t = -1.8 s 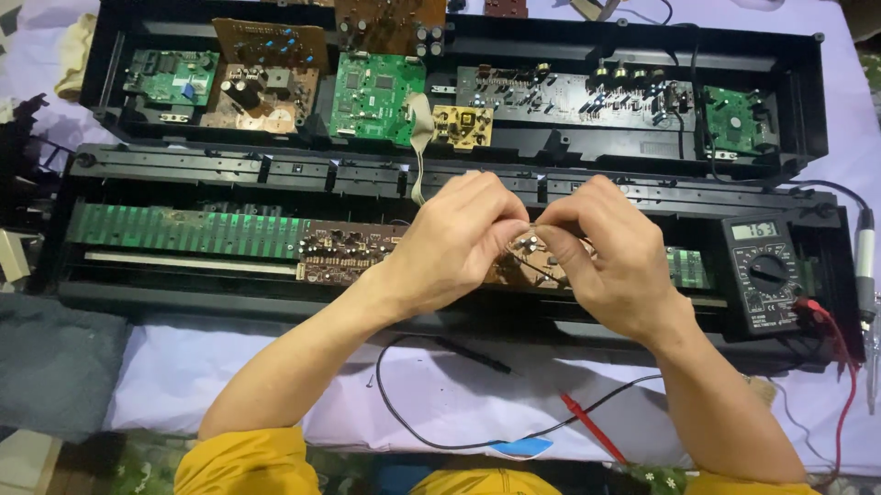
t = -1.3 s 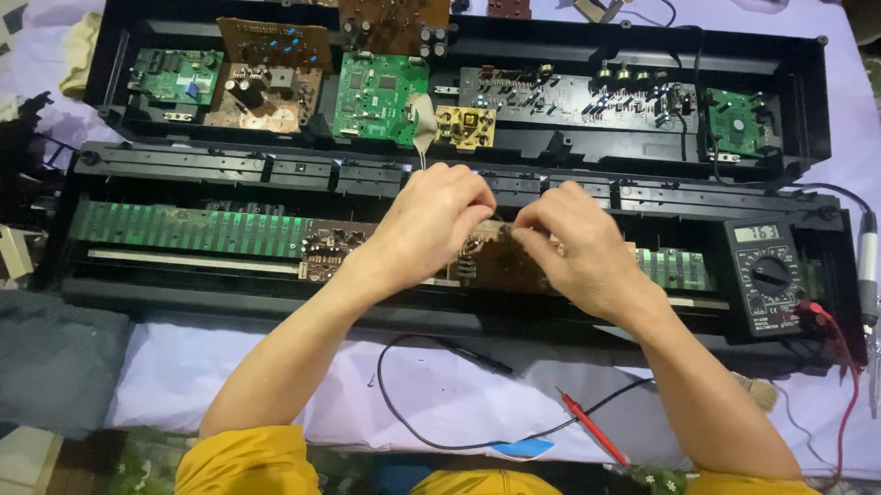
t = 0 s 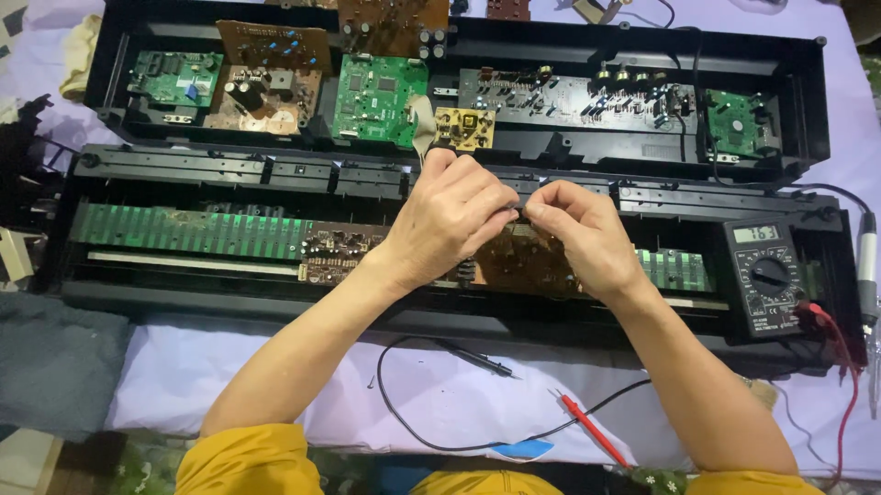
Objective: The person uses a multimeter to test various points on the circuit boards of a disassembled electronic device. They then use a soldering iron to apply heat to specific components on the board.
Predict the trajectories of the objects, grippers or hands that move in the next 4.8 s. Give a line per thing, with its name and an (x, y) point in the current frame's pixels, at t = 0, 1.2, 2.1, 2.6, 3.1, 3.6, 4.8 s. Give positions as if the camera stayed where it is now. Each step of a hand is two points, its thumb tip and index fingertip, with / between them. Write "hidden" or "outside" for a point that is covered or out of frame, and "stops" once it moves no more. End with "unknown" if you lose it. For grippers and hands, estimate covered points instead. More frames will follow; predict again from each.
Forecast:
left hand: (521, 208)/(511, 197) (535, 212)/(537, 194) (511, 191)/(518, 195) (531, 217)/(529, 209) (504, 217)/(510, 232) (536, 217)/(535, 202) (528, 206)/(523, 200)
right hand: (529, 207)/(526, 218) (538, 217)/(537, 217) (544, 215)/(542, 213) (538, 223)/(538, 226) (519, 211)/(520, 214) (542, 209)/(537, 215) (544, 208)/(540, 214)

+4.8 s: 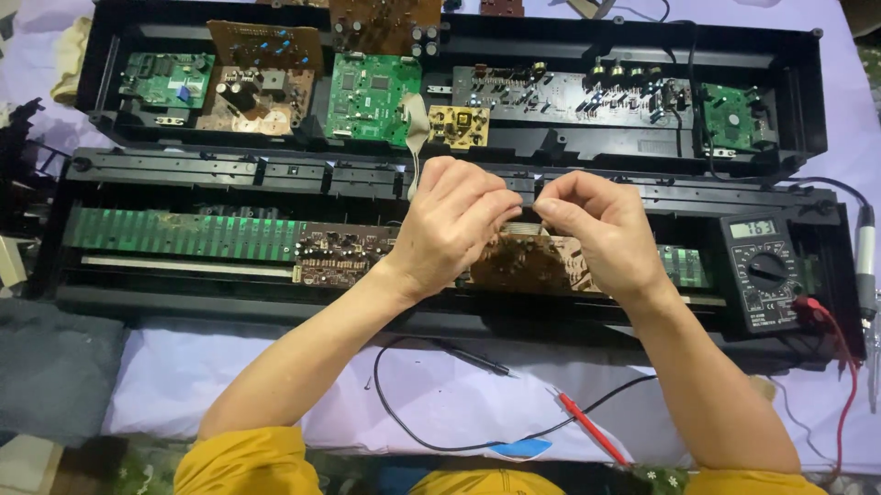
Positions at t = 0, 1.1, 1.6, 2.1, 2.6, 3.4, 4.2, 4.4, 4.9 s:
short thin black wire: hidden (602, 212) (594, 198) (593, 215) (593, 171) (571, 164) (589, 183) (601, 189) (605, 192)
left hand: (523, 203)/(518, 197) (462, 227)/(460, 224) (468, 248)/(464, 232) (465, 252)/(464, 236) (463, 254)/(466, 227) stops
right hand: (540, 205)/(535, 211) (506, 237)/(506, 235) (516, 236)/(517, 236) (501, 249)/(508, 257) (538, 227)/(539, 232) (503, 227)/(510, 225) (498, 222)/(504, 228) (498, 221)/(501, 228) (492, 219)/(491, 231)

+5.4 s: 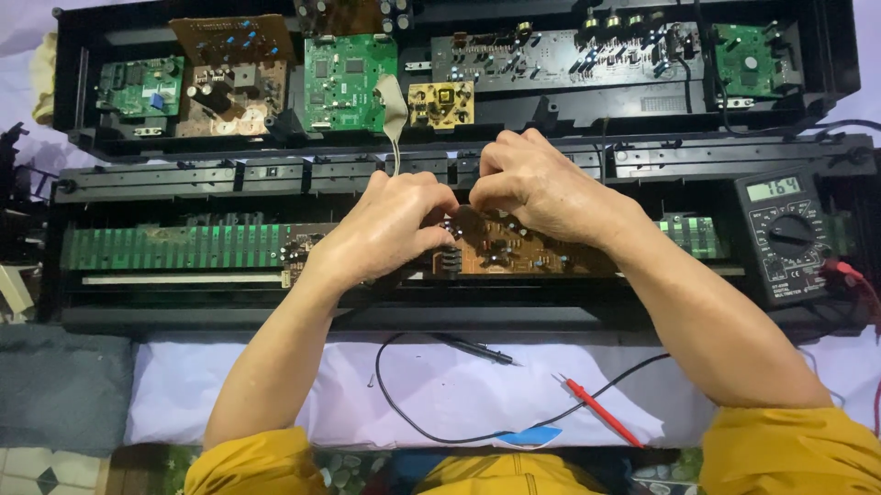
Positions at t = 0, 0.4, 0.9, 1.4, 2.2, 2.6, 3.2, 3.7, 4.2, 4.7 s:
short thin black wire: (603, 165) (604, 166) (604, 170) (605, 178) (603, 184) (603, 183) (605, 196) (609, 198) (609, 197) (617, 170)
left hand: (450, 243)/(454, 215) (450, 244)/(454, 218) (458, 245)/(460, 215) (464, 246)/(458, 235) (472, 248)/(457, 240) (472, 246)/(464, 236) (460, 244)/(453, 234) (455, 229)/(454, 222) (454, 233)/(454, 233) (453, 224)/(460, 228)
right hand: (481, 196)/(477, 213) (474, 203)/(473, 219) (488, 219)/(489, 219) (491, 230)/(492, 227) (490, 228)/(490, 230) (487, 229)/(490, 230) (473, 220)/(485, 218) (470, 217)/(481, 212) (466, 216)/(478, 212) (499, 184)/(496, 186)

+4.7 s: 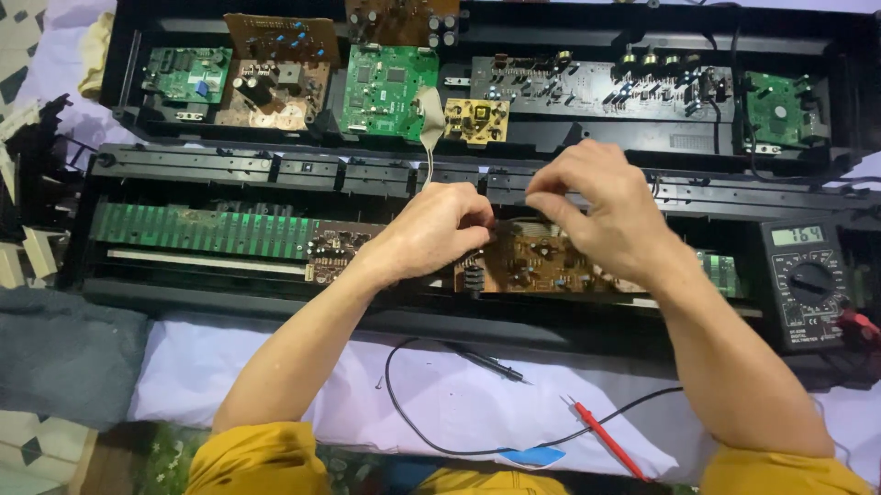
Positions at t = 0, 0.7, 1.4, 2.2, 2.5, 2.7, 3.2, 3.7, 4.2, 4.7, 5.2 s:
short thin black wire: (651, 197) (626, 232) (617, 221) (650, 202) (649, 199) (649, 198) (647, 193) (644, 194) (643, 195) (631, 204) (628, 205)
left hand: (479, 234)/(485, 239) (471, 226)/(481, 239) (483, 229)/(472, 238) (483, 235)/(476, 242) (481, 245)/(484, 242) (483, 254)/(486, 243) (478, 253)/(484, 247) (473, 248)/(485, 244) (479, 245)/(481, 244) stops
right hand: (531, 199)/(528, 201) (493, 242)/(501, 246) (496, 240)/(504, 245) (519, 240)/(521, 229) (519, 238)/(530, 237) (519, 238)/(531, 237) (521, 238)/(531, 236) (518, 234)/(529, 237) (520, 234)/(528, 237) (519, 245)/(530, 246) (517, 249)/(532, 249)

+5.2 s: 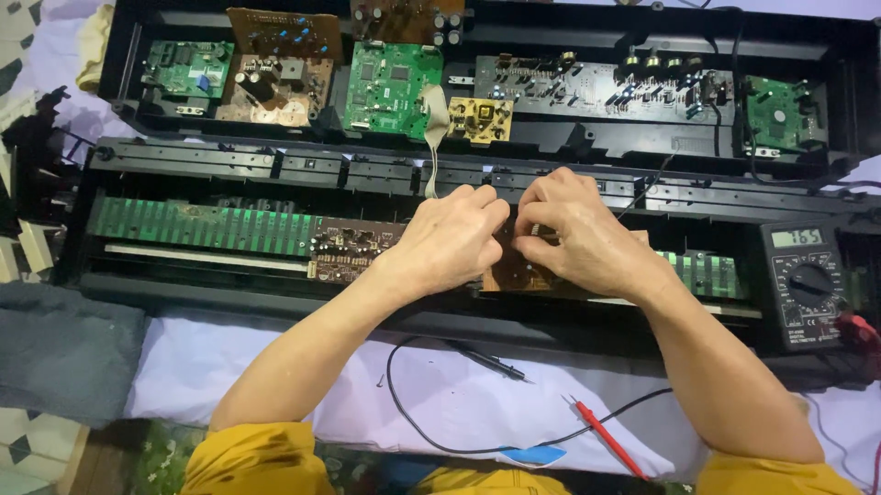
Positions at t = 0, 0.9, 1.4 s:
left hand: (486, 239)/(485, 229) (480, 236)/(485, 237) (481, 263)/(483, 243)

